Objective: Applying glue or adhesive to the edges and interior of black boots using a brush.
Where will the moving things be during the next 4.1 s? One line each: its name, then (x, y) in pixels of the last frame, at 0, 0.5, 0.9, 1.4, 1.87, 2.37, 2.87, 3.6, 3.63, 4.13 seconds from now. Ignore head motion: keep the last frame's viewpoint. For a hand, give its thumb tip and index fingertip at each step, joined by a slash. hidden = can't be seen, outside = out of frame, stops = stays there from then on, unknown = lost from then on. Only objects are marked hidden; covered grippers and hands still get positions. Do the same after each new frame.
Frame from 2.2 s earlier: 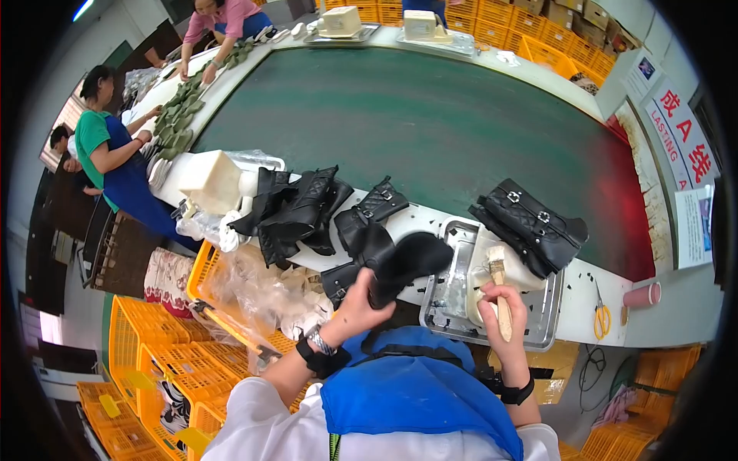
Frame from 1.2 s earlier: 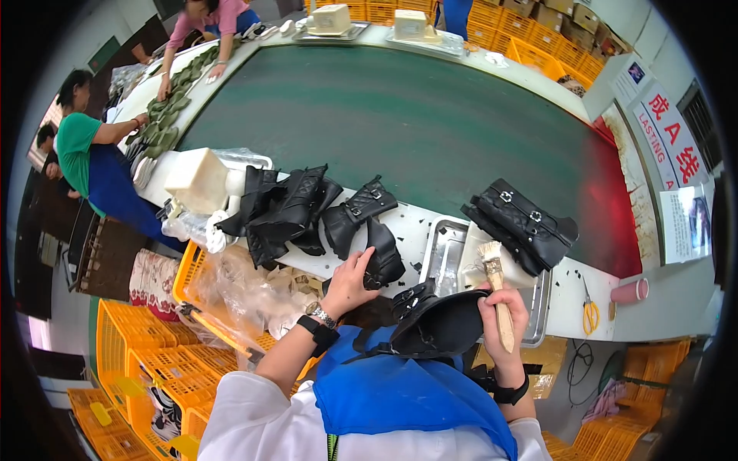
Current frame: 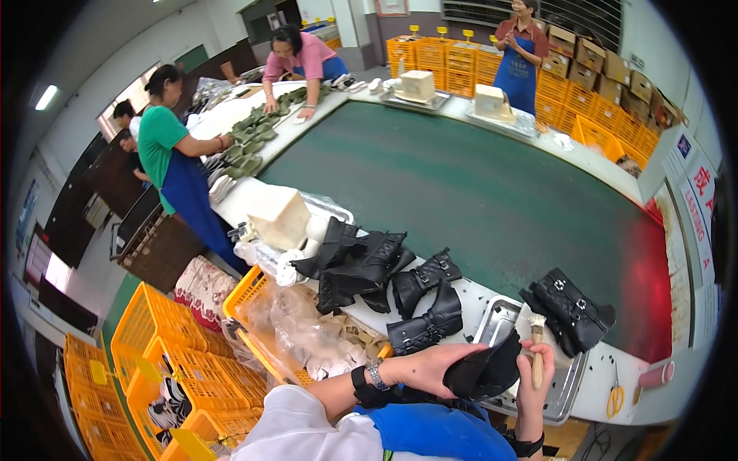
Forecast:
wooden-handled glue brush: (537, 350) (532, 341) (532, 341) (536, 343) (533, 340) (558, 360) (567, 404) (525, 385) (525, 385) (553, 394)
black buckled boot upper: (484, 371) (484, 358) (482, 361) (488, 358) (489, 356) (490, 346) (500, 340) (470, 329) (470, 331) (483, 368)
left hand: (456, 399)/(487, 342) (463, 396)/(477, 326) (463, 388)/(481, 337) (469, 390)/(489, 324) (469, 387)/(488, 324) (472, 377)/(494, 320) (476, 368)/(500, 316) (450, 346)/(468, 326) (449, 347)/(468, 328) (458, 366)/(479, 367)
right hand: (521, 358)/(531, 351) (517, 349)/(525, 343) (517, 347)/(525, 342) (523, 348)/(528, 345) (519, 345)/(525, 342) (548, 360)/(551, 354) (572, 399)/(570, 390) (521, 384)/(521, 386) (522, 384)/(522, 386) (549, 389)/(546, 390)

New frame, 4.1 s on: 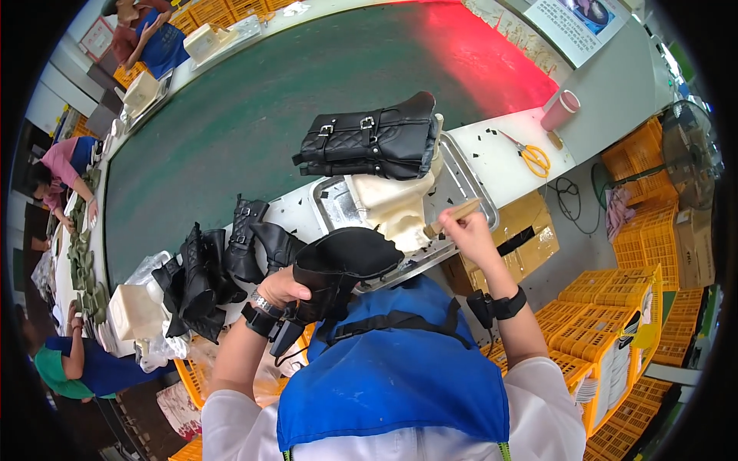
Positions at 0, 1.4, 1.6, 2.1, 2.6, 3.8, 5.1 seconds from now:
wooden-handled glue brush: (450, 218) (400, 209) (399, 212) (411, 219) (419, 190) (389, 233) (433, 217)
black buckled boot upper: (340, 271) (366, 269) (365, 268) (353, 250) (358, 269) (333, 234) (305, 246)
left hand: (307, 297)/(342, 269) (363, 308)/(345, 250) (363, 300)/(343, 250) (352, 286)/(328, 236) (357, 310)/(337, 250) (335, 271)/(308, 224) (264, 244)/(278, 232)
right hand: (440, 218)/(439, 220) (391, 212)/(407, 221) (387, 217)/(406, 224) (396, 221)/(398, 220) (404, 193)/(404, 194) (373, 237)/(374, 234) (421, 219)/(422, 218)

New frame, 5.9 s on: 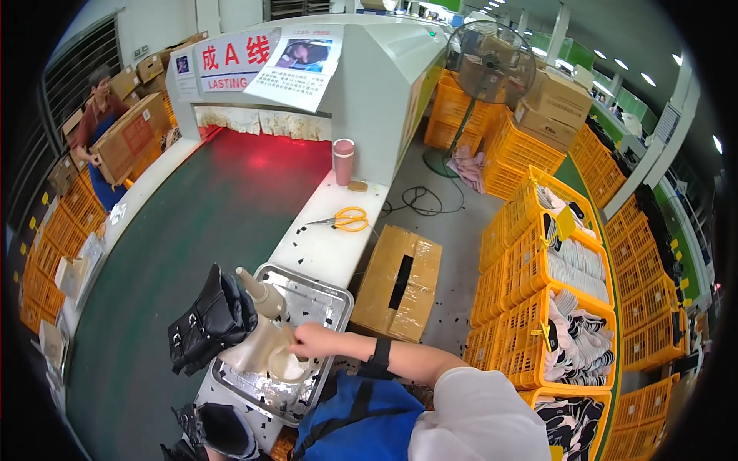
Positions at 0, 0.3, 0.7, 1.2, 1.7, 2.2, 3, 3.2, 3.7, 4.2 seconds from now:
wooden-handled glue brush: (294, 349) (293, 300) (238, 369) (248, 369) (238, 367) (232, 362) (233, 375) (247, 356) (296, 357) (235, 411)
black buckled boot upper: (225, 431) (270, 418) (279, 421) (278, 416) (282, 415) (268, 414) (264, 416) (259, 413) (211, 442) outside
left hand: (207, 366)/(218, 365) (235, 399)/(240, 389) (239, 394)/(250, 384) (231, 395)/(252, 399) (233, 395)/(255, 396) (245, 393)/(253, 384) (251, 399)/(254, 385) (232, 398)/(246, 391) (213, 451)/(206, 440) outside
right hand: (287, 351)/(300, 348) (286, 294)/(283, 307) (232, 380)/(229, 376) (247, 382)/(254, 374) (238, 381)/(249, 371) (225, 373)/(227, 372) (229, 388)/(227, 386) (239, 364)/(236, 362) (288, 368)/(289, 364) (240, 417)/(241, 410)

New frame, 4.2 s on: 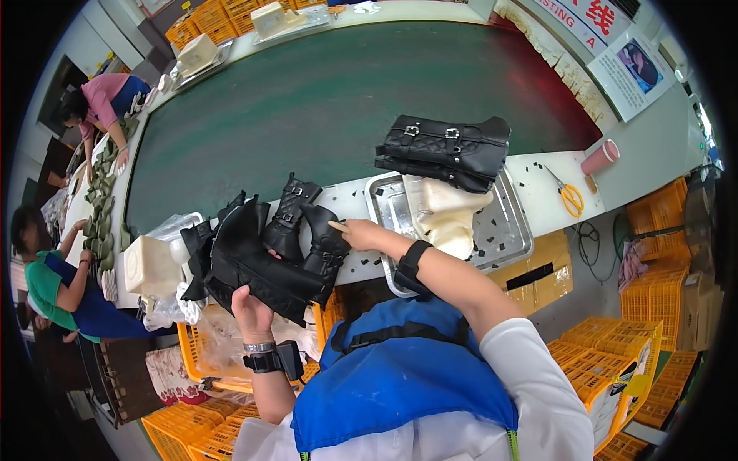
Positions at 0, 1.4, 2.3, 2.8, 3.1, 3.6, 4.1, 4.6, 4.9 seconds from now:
wooden-handled glue brush: (343, 228) (409, 239) (452, 222) (486, 236) (465, 241) (500, 227) (465, 226) (450, 212) (445, 211)
black buckled boot upper: (259, 263) (448, 145) stops
black buckled boot upper: (326, 242) (373, 208) (364, 226) (355, 242) (359, 243) (394, 261) (402, 264) (418, 262) (410, 246)
left hand: (242, 286)/(258, 253) (390, 256)/(361, 199) (380, 274)/(347, 210) (347, 275)/(361, 234) (344, 275)/(368, 240) (363, 279)/(403, 257) (370, 291)/(413, 264) (402, 310)/(412, 244) (404, 286)/(393, 224)
right hand: (342, 237)/(347, 233) (395, 245)/(391, 245) (434, 216)/(423, 210) (479, 230)/(475, 234) (457, 241)/(464, 246) (489, 228)/(486, 230) (451, 231)/(452, 225) (441, 214)/(443, 214) (437, 214)/(439, 215)

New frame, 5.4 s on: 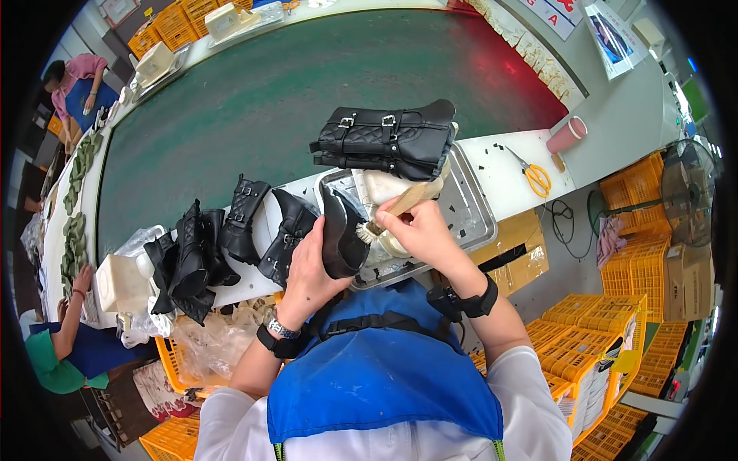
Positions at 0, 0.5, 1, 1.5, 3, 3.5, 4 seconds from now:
wooden-handled glue brush: (394, 210) (380, 225) (380, 223) (378, 213) (384, 196) (418, 182) (376, 232)
black buckled boot upper: (344, 234) (331, 228) (321, 219) (331, 230) (333, 252) (314, 263) (271, 234)
left hand: (350, 270)/(322, 215) (338, 265)/(307, 210) (325, 252)/(298, 206) (334, 267)/(307, 214) (321, 289)/(317, 232) (290, 264)/(307, 238) (230, 237)/(259, 222)
right hand: (379, 218)/(382, 214) (368, 228)/(370, 225) (365, 230)/(365, 231) (366, 217)/(368, 210) (368, 202)/(370, 199) (399, 182)/(396, 180) (366, 233)/(365, 237)

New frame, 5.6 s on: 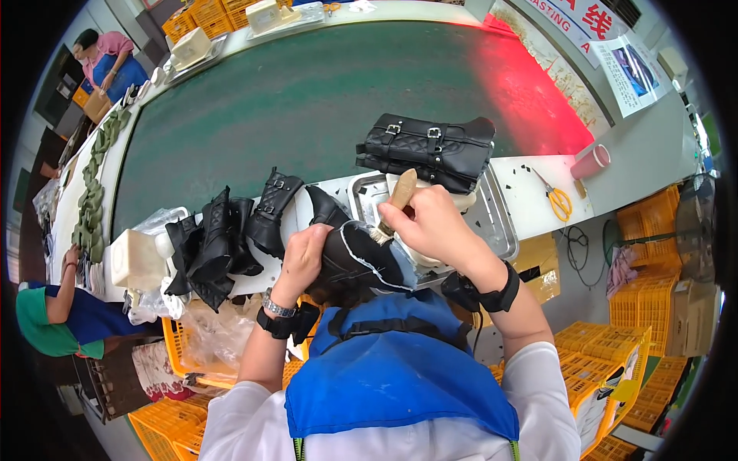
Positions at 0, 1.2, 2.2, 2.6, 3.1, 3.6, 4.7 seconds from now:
wooden-handled glue brush: (394, 207) (452, 199) (476, 226) (465, 233) (440, 231) stops
black buckled boot upper: (357, 260) (317, 237) (329, 247) (292, 255) (285, 247) (232, 238) (234, 239)
left hand: (322, 225)/(333, 232) (275, 218)/(303, 226) (334, 281)/(305, 243) (307, 282)/(297, 265) (300, 273)/(295, 253) (243, 240)/(265, 217) (249, 266)/(258, 254)
right hand: (381, 211)/(405, 221) (439, 196)/(434, 202) (470, 219)/(461, 223) (452, 234)/(453, 233) (447, 250)/(451, 248) (345, 247)/(348, 246) (296, 214)/(302, 202)

